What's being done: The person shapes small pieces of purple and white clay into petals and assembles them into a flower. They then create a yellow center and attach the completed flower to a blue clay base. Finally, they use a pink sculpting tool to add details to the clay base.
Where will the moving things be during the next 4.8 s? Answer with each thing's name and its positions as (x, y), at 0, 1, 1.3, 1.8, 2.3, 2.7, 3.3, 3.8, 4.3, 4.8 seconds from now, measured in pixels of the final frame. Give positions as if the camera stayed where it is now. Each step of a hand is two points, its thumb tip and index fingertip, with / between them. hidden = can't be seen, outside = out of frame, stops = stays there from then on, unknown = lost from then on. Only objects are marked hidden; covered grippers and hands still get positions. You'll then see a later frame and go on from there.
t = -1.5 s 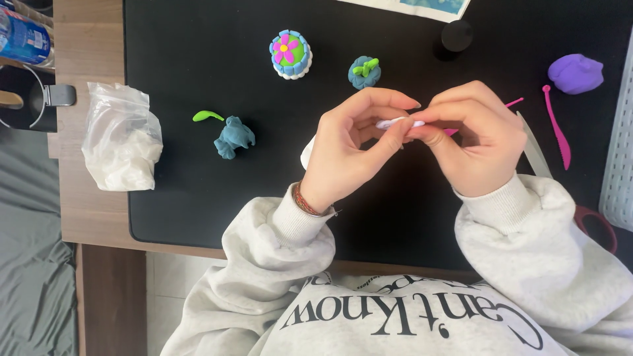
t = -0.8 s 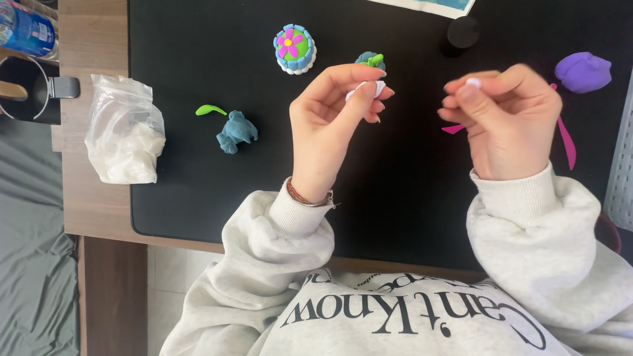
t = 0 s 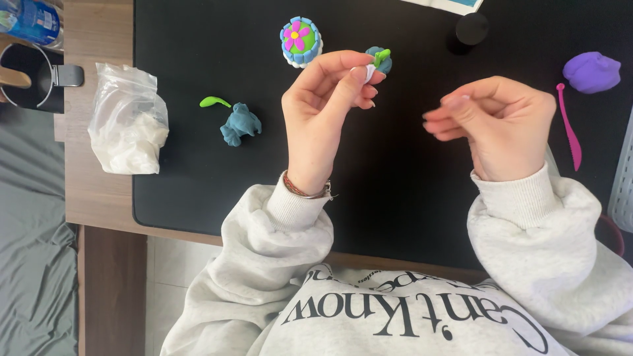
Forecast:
pale lavender clay lump: (369, 73) (313, 67) (381, 98) (382, 129) (371, 131) (368, 134) (354, 120) (354, 123) (369, 217) (369, 217)
tiny lavender clay ball: hidden (445, 100) (440, 105) (405, 125) (404, 132) (398, 133) hidden hidden (437, 106) (435, 107)
left hand: (361, 72)/(368, 65) (305, 68)/(310, 58) (373, 96)/(387, 89) (406, 131)/(412, 130) (400, 136)/(404, 134) (399, 140)/(399, 140) (395, 117)/(401, 106) (394, 116)/(403, 101) (396, 115)/(404, 102) (404, 128)/(402, 113)
right hand: (443, 91)/(445, 98) (446, 93)/(432, 86) (430, 105)/(433, 96) (403, 123)/(412, 116) (398, 131)/(407, 124) (402, 129)/(407, 129) (426, 98)/(438, 90) (423, 105)/(431, 91) (420, 108)/(429, 93) (417, 110)/(430, 97)

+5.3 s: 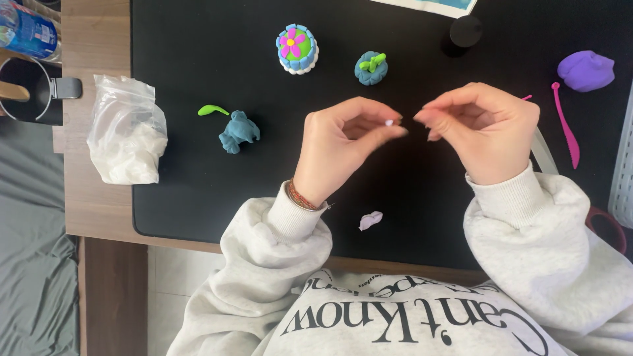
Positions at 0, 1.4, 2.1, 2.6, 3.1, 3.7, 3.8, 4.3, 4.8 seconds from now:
pale lavender clay lump: (371, 221) (371, 221) (371, 221) (371, 221) (397, 137) (393, 155) (392, 158) (355, 113) (373, 134)
tiny lavender clay ball: hidden (422, 107) (406, 117) stops
tiny lavender clay ball: hidden hidden hidden hidden hidden hidden hidden (465, 110) (421, 129)
left hand: (404, 131)/(397, 123) (388, 117)/(398, 104) (381, 123)/(379, 119) (372, 106)/(362, 112) (410, 148)/(413, 128) (403, 159)/(400, 156) (401, 161)/(393, 162) (361, 111)/(353, 116) (408, 138)/(406, 139)
right hand: (414, 112)/(426, 107) (418, 108)/(413, 99) (403, 118)/(407, 108) (374, 233)/(369, 209) (406, 146)/(411, 132) (406, 153)/(409, 152) (404, 150)/(413, 154) (448, 114)/(474, 114) (422, 135)/(420, 119)

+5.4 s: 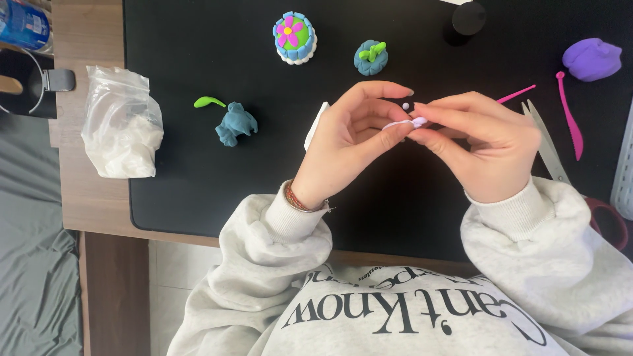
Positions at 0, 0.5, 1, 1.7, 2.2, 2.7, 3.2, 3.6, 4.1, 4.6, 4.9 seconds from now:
pale lavender clay lump: (372, 123) (368, 121) (365, 120) (371, 133) (368, 135) (371, 140) (349, 119) hidden hidden hidden hidden
tiny lavender clay ball: (418, 122) (453, 106) (450, 107) (427, 122) (421, 133) (415, 142) hidden hidden hidden hidden (436, 114)
left hand: (408, 128)/(407, 97) (402, 125)/(408, 117) (383, 115)/(405, 113) (411, 125)/(419, 133) (413, 141)/(413, 138) (409, 144)/(408, 148) (383, 112)/(378, 116) (390, 110)/(397, 97) (388, 111)/(391, 109) (386, 111)/(395, 106) (398, 130)/(389, 124)
right hand: (412, 128)/(419, 110) (454, 98)/(443, 110) (437, 106)/(430, 103) (422, 122)/(419, 99) (402, 139)/(420, 132) (405, 142)/(417, 138) (439, 112)/(470, 123) (449, 98)/(447, 101) (453, 93)/(448, 100) (440, 97)/(438, 95) (417, 115)/(434, 109)

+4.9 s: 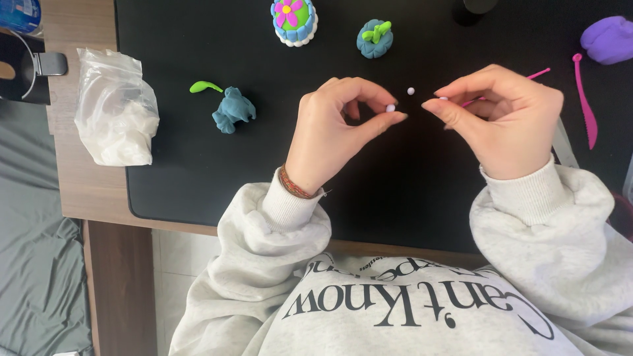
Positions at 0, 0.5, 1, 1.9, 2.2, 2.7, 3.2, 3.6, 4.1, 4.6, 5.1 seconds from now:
pale lavender clay lump: hidden hidden hidden hidden hidden hidden (353, 122) (356, 125) (347, 118) (336, 111) (348, 112)
tiny lavender clay ball: (443, 99) hidden hidden (423, 105) (416, 108) (415, 106) (425, 120) (438, 112) (454, 102) (471, 91) (466, 94)
left hand: (402, 116)/(392, 110) (403, 121)/(383, 121) (403, 115)/(393, 113) (381, 112)/(387, 110) (391, 116)/(379, 117) (392, 112)/(389, 115) (410, 122)/(408, 114) (415, 123)/(410, 119) (412, 118)/(422, 116) (388, 94)/(387, 93) (400, 107)/(399, 98)
right hand: (422, 100)/(441, 94) (417, 102)/(432, 98) (421, 99)/(428, 93) (412, 106)/(426, 103) (408, 106)/(422, 100) (412, 103)/(420, 100) (409, 120)/(426, 114) (412, 120)/(430, 122) (419, 116)/(434, 119) (451, 90)/(483, 101) (437, 95)/(451, 89)

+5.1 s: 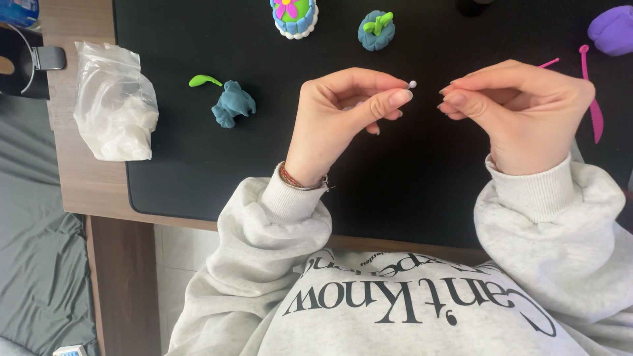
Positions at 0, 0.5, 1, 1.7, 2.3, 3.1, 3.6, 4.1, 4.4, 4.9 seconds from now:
pale lavender clay lump: (349, 104) (359, 106) (358, 107) (353, 110) (348, 113) hidden hidden (366, 86) (397, 116) (415, 110)
tiny lavender clay ball: (470, 86) (465, 89) (460, 93) (463, 79) (456, 87) (435, 84) (430, 78) stops
left hand: (403, 99)/(402, 89) (401, 99)/(408, 88) (409, 110)/(410, 88) (397, 89)/(407, 79) (406, 97)/(408, 79) (379, 82)/(392, 78) (376, 74)/(377, 71) (373, 91)/(382, 27) (409, 117)/(396, 16) (415, 118)/(419, 100)
right hand: (441, 87)/(455, 81) (439, 90)/(455, 77) (435, 93)/(449, 82) (459, 74)/(447, 65) (435, 88)/(450, 77) (434, 83)/(430, 78) (429, 80)/(426, 66) (421, 86)/(424, 68) (392, 127)/(398, 104) (403, 118)/(421, 102)

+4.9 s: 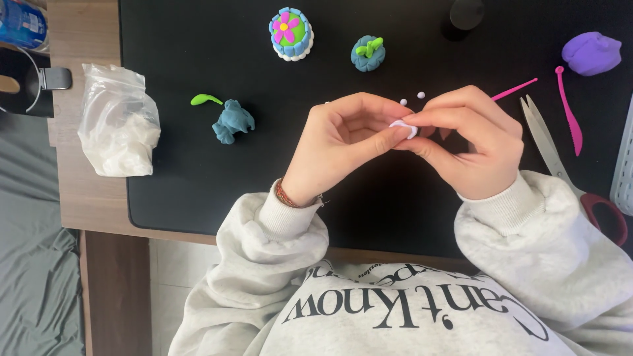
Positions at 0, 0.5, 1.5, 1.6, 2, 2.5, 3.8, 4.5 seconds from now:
pale lavender clay lump: (404, 129) (398, 143) (313, 94) (305, 97) (301, 96) (296, 95) (296, 95) hidden
small lavender clay bit: hidden hidden (482, 93) (479, 100) (461, 91) (411, 123) hidden (444, 63)
left hand: (404, 135)/(408, 119) (406, 148)/(402, 142) (317, 90)/(320, 89) (309, 91)/(312, 92) (332, 82)/(333, 74) (398, 132)/(407, 120) (384, 109)/(385, 90) (384, 77)/(387, 65)
right hand: (394, 134)/(410, 120) (398, 145)/(411, 140) (462, 87)/(460, 85) (450, 93)/(463, 100) (446, 88)/(455, 71) (405, 127)/(414, 120) (419, 107)/(447, 105) (422, 63)/(428, 57)

